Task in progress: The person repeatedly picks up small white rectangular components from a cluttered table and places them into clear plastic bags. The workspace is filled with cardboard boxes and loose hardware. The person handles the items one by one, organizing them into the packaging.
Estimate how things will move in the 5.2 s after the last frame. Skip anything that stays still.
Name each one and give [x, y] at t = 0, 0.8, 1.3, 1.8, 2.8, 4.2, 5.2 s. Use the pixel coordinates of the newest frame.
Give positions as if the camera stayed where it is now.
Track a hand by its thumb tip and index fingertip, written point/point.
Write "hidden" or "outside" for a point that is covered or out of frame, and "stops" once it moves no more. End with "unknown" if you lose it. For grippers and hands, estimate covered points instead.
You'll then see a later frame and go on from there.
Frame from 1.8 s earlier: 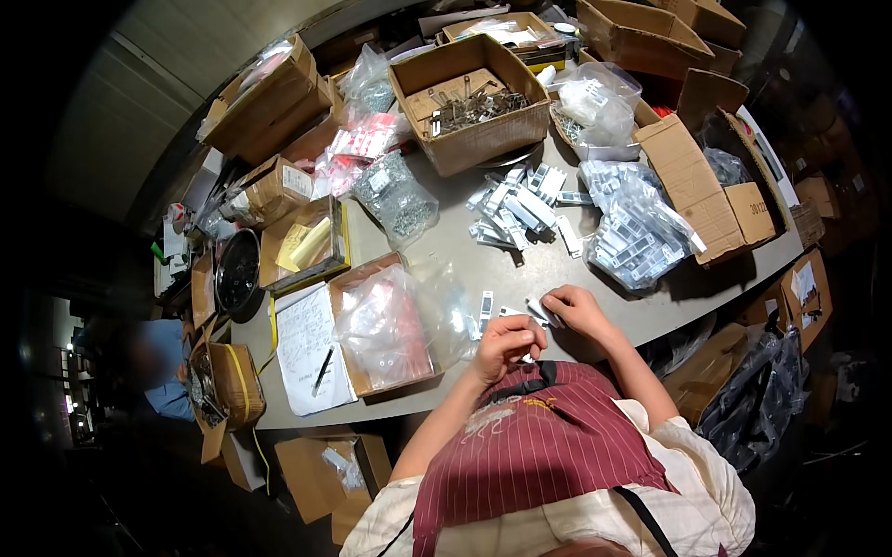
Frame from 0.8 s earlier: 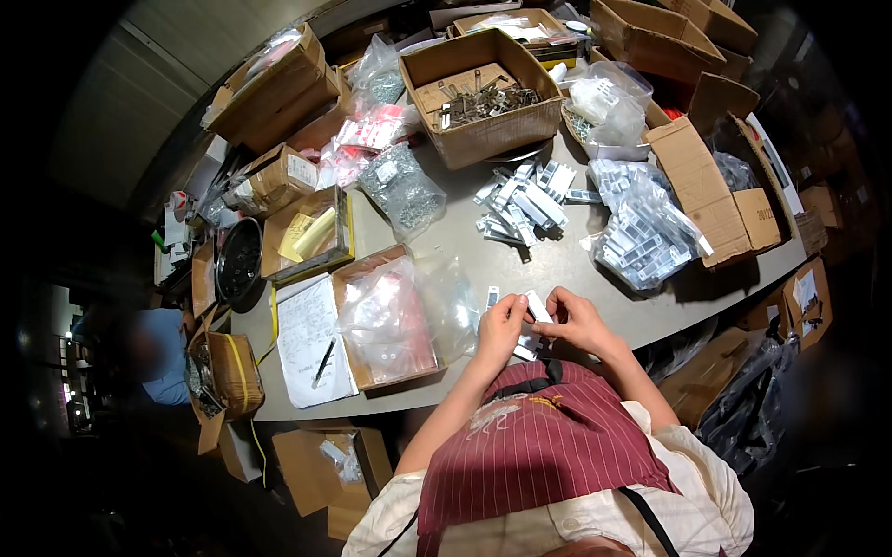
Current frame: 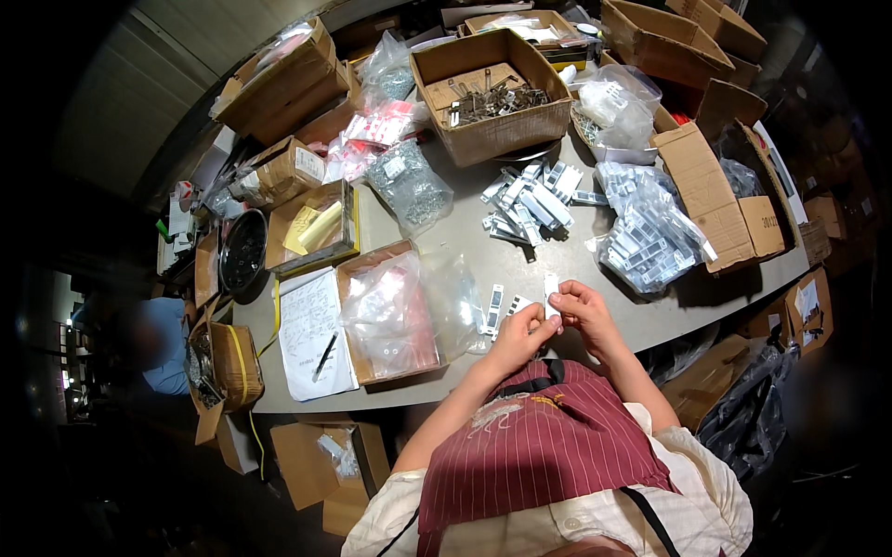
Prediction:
white rectangular latch: hidden hidden [546, 214] [555, 208] [542, 290] [549, 303] [545, 301]
left hand: [549, 317]/[544, 330] [396, 298]/[420, 309] [400, 294]/[395, 306] [416, 308]/[426, 295] [536, 293]/[530, 294] [539, 317]/[536, 320] [536, 306]/[532, 314]
right hand: [557, 297]/[552, 297] [558, 297]/[561, 289] [548, 227]/[549, 213] [558, 224]/[565, 206] [540, 307]/[544, 298] [551, 301]/[546, 294] [547, 299]/[542, 293]

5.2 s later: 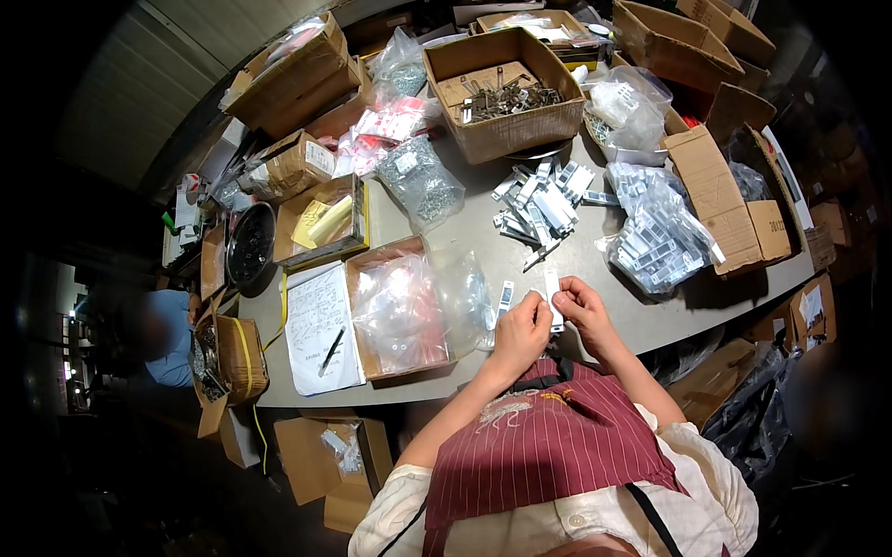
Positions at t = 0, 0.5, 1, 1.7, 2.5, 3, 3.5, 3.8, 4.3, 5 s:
white rectangular latch: [553, 299] [550, 296] [555, 305] [585, 327] stops
white rectangular latch: [541, 255] [541, 255] [541, 255] [537, 256] [542, 300] [551, 319] [549, 310] [572, 291] [568, 288] [579, 315]
left hand: [545, 304]/[541, 312] [544, 310]/[540, 313] [542, 307]/[543, 321] [520, 305]/[528, 301] [523, 290]/[532, 305] [537, 303]/[529, 298] [535, 306]/[526, 308] [533, 317]/[531, 317] [558, 313]/[554, 324] [537, 332]/[552, 343]
right hand: [556, 297]/[551, 292] [552, 308]/[547, 298] [559, 293]/[546, 293] [543, 267]/[542, 255] [543, 306]/[546, 298] [545, 300]/[540, 302] [548, 290]/[538, 299] [572, 267]/[558, 277] [567, 273]/[558, 272] [570, 293]/[568, 280]

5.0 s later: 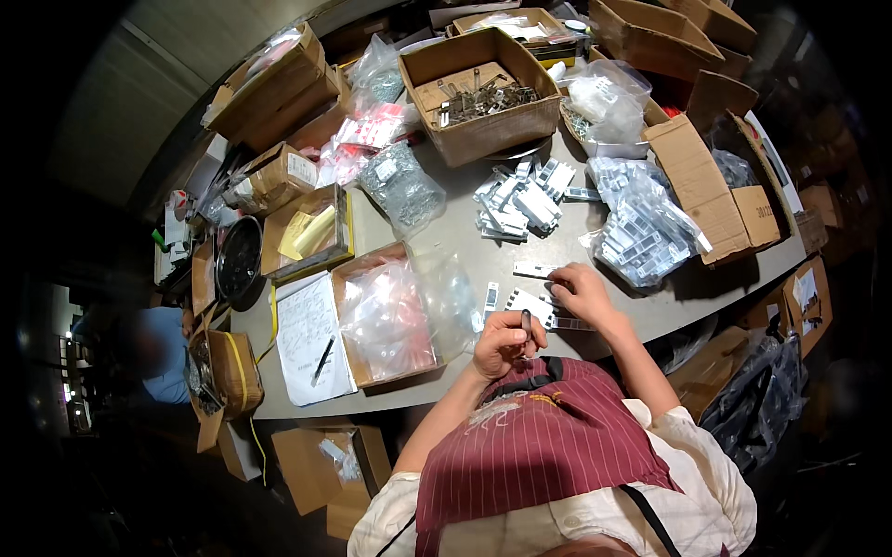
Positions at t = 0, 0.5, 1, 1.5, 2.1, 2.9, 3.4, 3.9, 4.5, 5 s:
white rectangular latch: [537, 270] [534, 276] [520, 297] [518, 297] [521, 301] [519, 307] [553, 288] [542, 288] [541, 298] [574, 269]
left hand: [522, 331]/[538, 342] [509, 293]/[521, 305] [505, 291]/[508, 303] [501, 289]/[509, 298] [503, 296]/[513, 304] [515, 309]/[517, 314] [500, 311]/[510, 317] [519, 309]/[529, 315] [538, 326]/[532, 330] [372, 315]/[383, 324]
right hand: [556, 291]/[554, 278] [544, 272]/[531, 271] [529, 302]/[527, 301] [532, 304]/[529, 297] [537, 305]/[538, 298] [530, 315]/[538, 307] [565, 271]/[549, 278] [553, 279]/[540, 283] [545, 294]/[540, 292] [578, 270]/[581, 260]

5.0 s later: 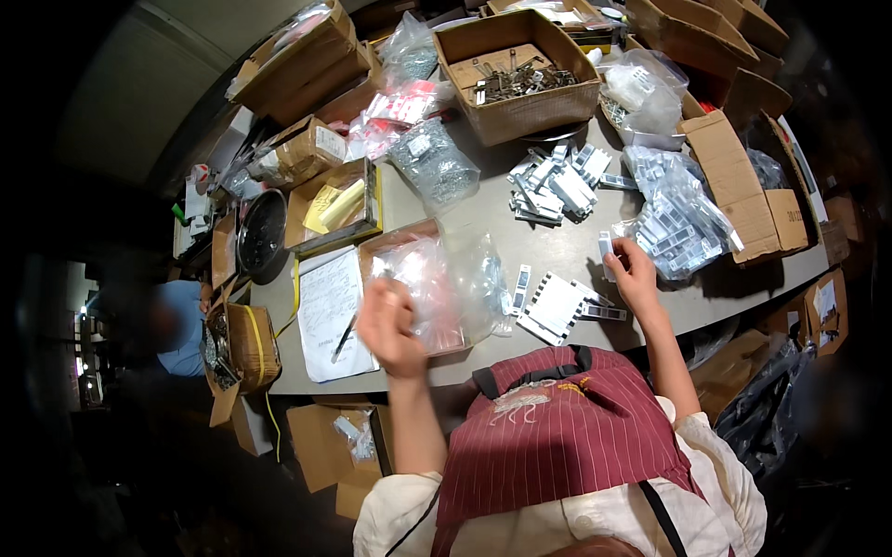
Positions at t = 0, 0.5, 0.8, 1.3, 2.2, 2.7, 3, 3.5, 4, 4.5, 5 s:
white rectangular latch: [608, 256] [601, 292] [596, 292] [596, 292] hidden hidden hidden hidden hidden hidden hidden
white rectangular latch: hidden hidden hidden [538, 197] [564, 278] [574, 286] [577, 286] hidden hidden hidden hidden
white rectangular latch: hidden hidden hidden hidden hidden hidden hidden hidden hidden [570, 194] [562, 231]
left hand: [402, 293]/[412, 304] [433, 278]/[435, 277] [454, 279]/[459, 254] [406, 257]/[395, 236] [556, 280]/[549, 279] [536, 280]/[544, 285] [564, 298]/[566, 313] [570, 303]/[565, 308] [547, 300]/[548, 308] [533, 291]/[542, 289] [542, 279]/[549, 284]
right hand: [608, 259]/[612, 248] [595, 283]/[595, 280] [582, 257]/[583, 249] [527, 216]/[543, 197] [565, 283]/[563, 272] [576, 268]/[571, 261] [576, 264]/[568, 259] [567, 276]/[558, 269] [564, 273]/[565, 268] [564, 208]/[570, 195] [560, 287]/[562, 280]

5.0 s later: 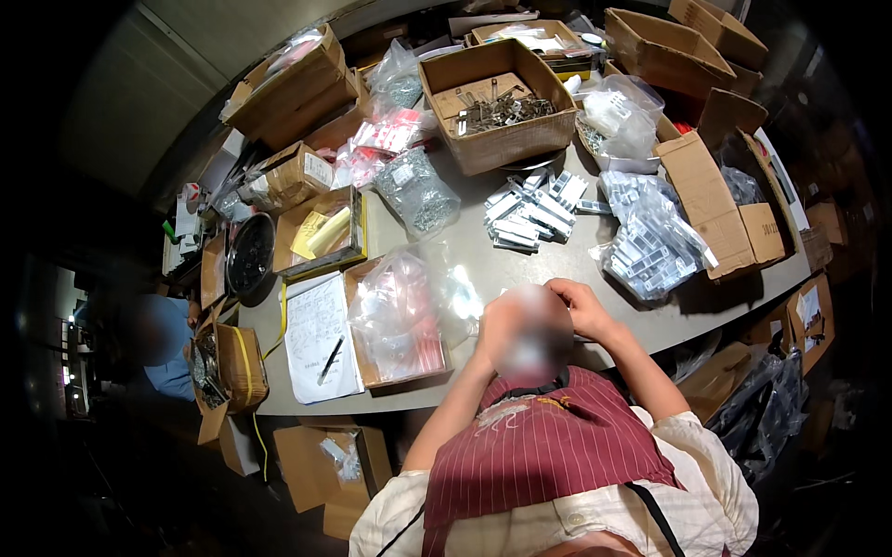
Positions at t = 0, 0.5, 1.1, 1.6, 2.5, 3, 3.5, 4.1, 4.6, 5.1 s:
white rectangular latch: [540, 257] [528, 303] [554, 276] [558, 286] [567, 297] [572, 303] hidden hidden hidden hidden
white rectangular latch: hidden hidden hidden hidden [518, 297] [529, 307] [551, 284] [545, 296] [575, 266] [570, 299]
left hand: [522, 303]/[528, 308] [510, 296]/[522, 309] [537, 325]/[543, 313] [537, 349]/[544, 341] [498, 286]/[509, 304] [503, 295]/[514, 307] [484, 295]/[494, 302] [551, 330]/[542, 327] [378, 301]/[379, 301] [420, 284]/[419, 276]
right hand: [539, 310]/[541, 304] [529, 310]/[539, 302] [556, 281]/[549, 285] [553, 294]/[553, 294] [525, 310]/[531, 291] [526, 322]/[532, 311] [556, 280]/[539, 287] [546, 299]/[542, 295] [574, 278]/[574, 267] [562, 268]/[561, 258]

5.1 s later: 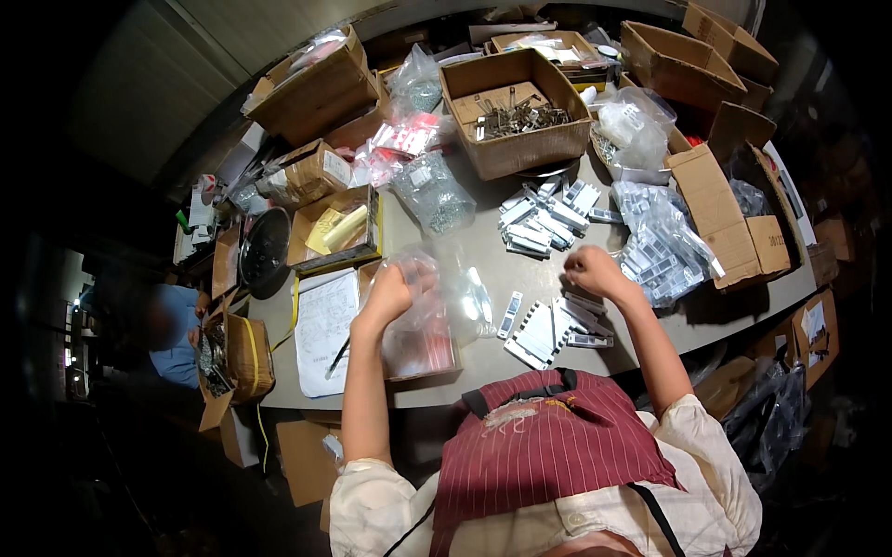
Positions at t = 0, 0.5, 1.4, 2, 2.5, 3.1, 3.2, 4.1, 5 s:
clear plastic bag: [436, 292] [429, 297] [426, 297] [426, 297] [426, 297] [426, 297] [426, 297] [432, 295] [420, 302]
white rectangular latch: hidden [556, 251] [537, 297] [540, 305] [553, 293] [574, 280] [586, 290] [590, 299] hidden
white rectangular latch: hidden hidden [556, 257] [556, 257] [556, 257] [556, 257] [556, 257] [569, 262] [548, 280]
left hand: [433, 284]/[431, 276] [393, 299]/[387, 287] [521, 288]/[532, 300] [521, 297]/[534, 302] [520, 302]/[531, 312] [462, 316]/[470, 321] [393, 308]/[405, 314] [387, 306]/[382, 297] [497, 306]/[508, 313]
right hand: [571, 274]/[570, 264] [563, 265]/[573, 248] [546, 312]/[547, 299] [553, 318]/[556, 308] [558, 297]/[553, 296] [579, 293]/[576, 285] [590, 295]/[592, 284] [580, 267]/[571, 272] [553, 298]/[543, 296]

